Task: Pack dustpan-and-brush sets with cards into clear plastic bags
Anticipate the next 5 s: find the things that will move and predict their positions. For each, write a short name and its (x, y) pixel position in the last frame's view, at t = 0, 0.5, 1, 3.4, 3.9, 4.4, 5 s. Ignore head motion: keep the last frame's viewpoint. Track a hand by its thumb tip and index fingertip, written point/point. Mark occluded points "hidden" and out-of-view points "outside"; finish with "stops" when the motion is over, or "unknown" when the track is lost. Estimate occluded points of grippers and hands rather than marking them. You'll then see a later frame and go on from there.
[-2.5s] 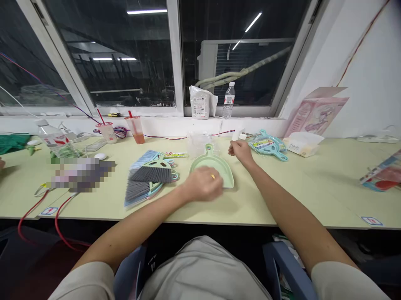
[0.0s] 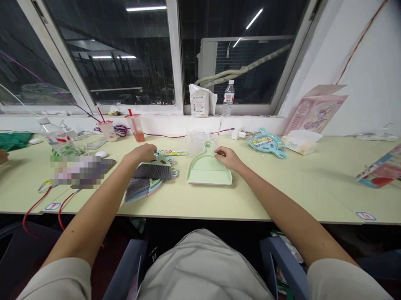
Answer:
green hand brush with grey bristles: (155, 165) (157, 164) (180, 145) (226, 142) stops
green dustpan: (210, 167) (209, 167) (213, 160) (223, 148) (222, 149) stops
yellow printed label card: (175, 152) (175, 152) hidden (176, 152) (174, 153) (198, 139) (220, 152)
left hand: (153, 159)/(156, 155) (155, 158)/(153, 161) (173, 139)/(170, 145) (172, 156)/(169, 151) (170, 149)/(167, 145) (193, 125)/(192, 124) (207, 140)/(208, 139)
right hand: (216, 156)/(214, 154) (216, 153)/(217, 155) (222, 144)/(223, 147) (236, 140)/(234, 140) (233, 140)/(232, 141) unknown

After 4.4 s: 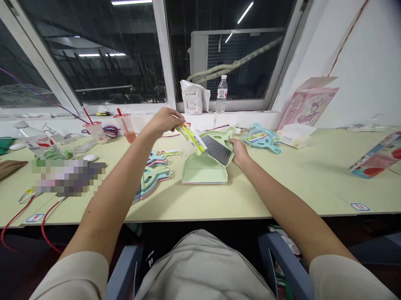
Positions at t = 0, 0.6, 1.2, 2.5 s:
green hand brush with grey bristles: (219, 142) (219, 143) (219, 144) (203, 142)
green dustpan: (217, 148) (216, 149) (218, 150) (201, 146)
yellow printed label card: (192, 137) (215, 150) (218, 152) (198, 143)
left hand: (185, 123)/(183, 122) (201, 138)/(202, 137) (214, 149)/(207, 147) (189, 144)/(193, 139)

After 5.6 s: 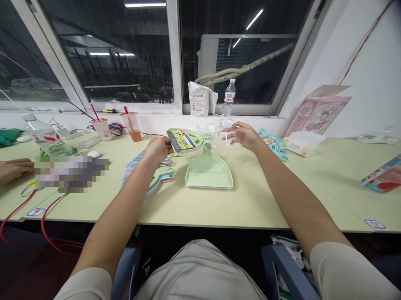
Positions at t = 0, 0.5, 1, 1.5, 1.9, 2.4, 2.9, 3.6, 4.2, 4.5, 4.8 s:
green hand brush with grey bristles: (190, 139) (191, 141) (195, 141) (198, 142) (201, 142) (201, 143) (206, 141) (200, 143) (209, 171) (207, 166) (207, 162)
green dustpan: (187, 142) (188, 144) (191, 144) (195, 145) (198, 145) (199, 144) (204, 143) (198, 145) (209, 169) (207, 165) (207, 161)
yellow printed label card: (182, 139) (184, 140) (187, 141) (191, 141) (194, 142) (194, 143) (200, 142) (192, 140) (206, 158) (204, 155) (204, 152)
clear plastic bag: (216, 130) (214, 131) (213, 139) (208, 141) (205, 142) (203, 143) (199, 144) (197, 145) (209, 166) (207, 165) (207, 162)
right hand: (231, 131)/(235, 128) (227, 134)/(230, 129) (228, 138)/(229, 133) (220, 140)/(223, 136) (218, 141)/(219, 135) (221, 136)/(216, 135) (227, 136)/(224, 136) (224, 142)/(226, 144) (221, 150)/(219, 142) (222, 149)/(221, 146) (222, 148)/(223, 146)

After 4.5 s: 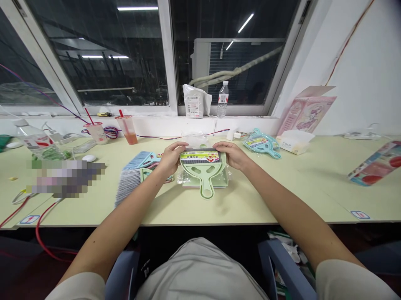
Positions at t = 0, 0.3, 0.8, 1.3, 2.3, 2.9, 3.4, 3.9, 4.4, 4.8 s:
left hand: (188, 147)/(187, 145) (184, 146)/(185, 144) (184, 149)/(186, 146) (186, 149)/(187, 148) (189, 147)/(190, 149) (194, 149)/(193, 153) (195, 150)/(194, 154) (193, 150)/(190, 155) (190, 149)/(187, 154) (186, 147)/(184, 151)
right hand: (216, 150)/(216, 147) (217, 149)/(218, 146) (219, 150)/(218, 145) (221, 151)/(218, 146) (221, 149)/(219, 144) (200, 153)/(192, 154) (199, 155)/(190, 155) (207, 152)/(201, 157) (216, 150)/(210, 155) (223, 149)/(218, 154)

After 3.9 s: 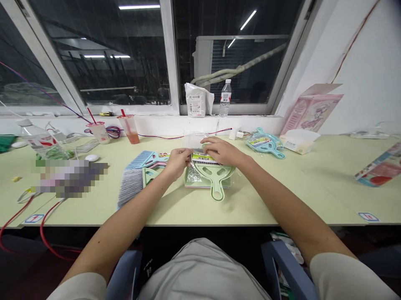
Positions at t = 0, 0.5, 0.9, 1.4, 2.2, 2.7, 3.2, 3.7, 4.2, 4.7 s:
green hand brush with grey bristles: (212, 168) (210, 165) (208, 162) (206, 158) (206, 159) (205, 160) (203, 152) (205, 145) (239, 145) (239, 155)
green dustpan: (211, 167) (210, 165) (208, 161) (206, 157) (206, 158) (205, 159) (202, 151) (203, 145) (237, 147) (237, 157)
yellow printed label card: (203, 157) (207, 155) (205, 152) (203, 149) (203, 150) (203, 151) (200, 145) (199, 141) (232, 143) (233, 155)
clear plastic bag: (209, 166) (208, 163) (207, 159) (205, 156) (205, 157) (205, 158) (202, 151) (203, 146) (236, 145) (237, 156)
left hand: (196, 150)/(193, 155) (193, 148)/(190, 153) (189, 146)/(186, 151) (186, 144)/(183, 149) (187, 145)/(185, 149) (186, 145)/(185, 149) (184, 143)/(184, 145) (187, 140)/(184, 144) (190, 149)/(188, 147) (189, 152)/(191, 150)
right hand: (210, 151)/(204, 157) (219, 150)/(213, 155) (226, 148)/(221, 154) (226, 139)/(225, 139) (227, 142)/(225, 141) (227, 144)/(224, 145) (236, 130)/(234, 130) (214, 154)/(226, 159) (251, 149)/(250, 151) (254, 157)/(249, 156)

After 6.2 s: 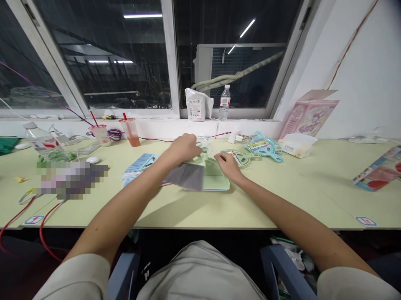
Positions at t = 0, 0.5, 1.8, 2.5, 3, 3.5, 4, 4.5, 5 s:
green hand brush with grey bristles: (191, 166) hidden (206, 169) (205, 168) (204, 163) (206, 163) (211, 155) stops
green dustpan: (211, 174) (210, 173) (208, 174) (207, 173) (205, 169) (208, 168) (212, 160) stops
yellow printed label card: (172, 158) (172, 158) (172, 158) (172, 158) (172, 158) (172, 158) (172, 158) (174, 159) (176, 141)
right hand: (216, 156)/(214, 160) (212, 163)/(208, 159) (213, 163)/(208, 158) (212, 161)/(208, 157) (216, 155)/(211, 153) (217, 155)/(215, 158) (225, 152)/(223, 155) stops

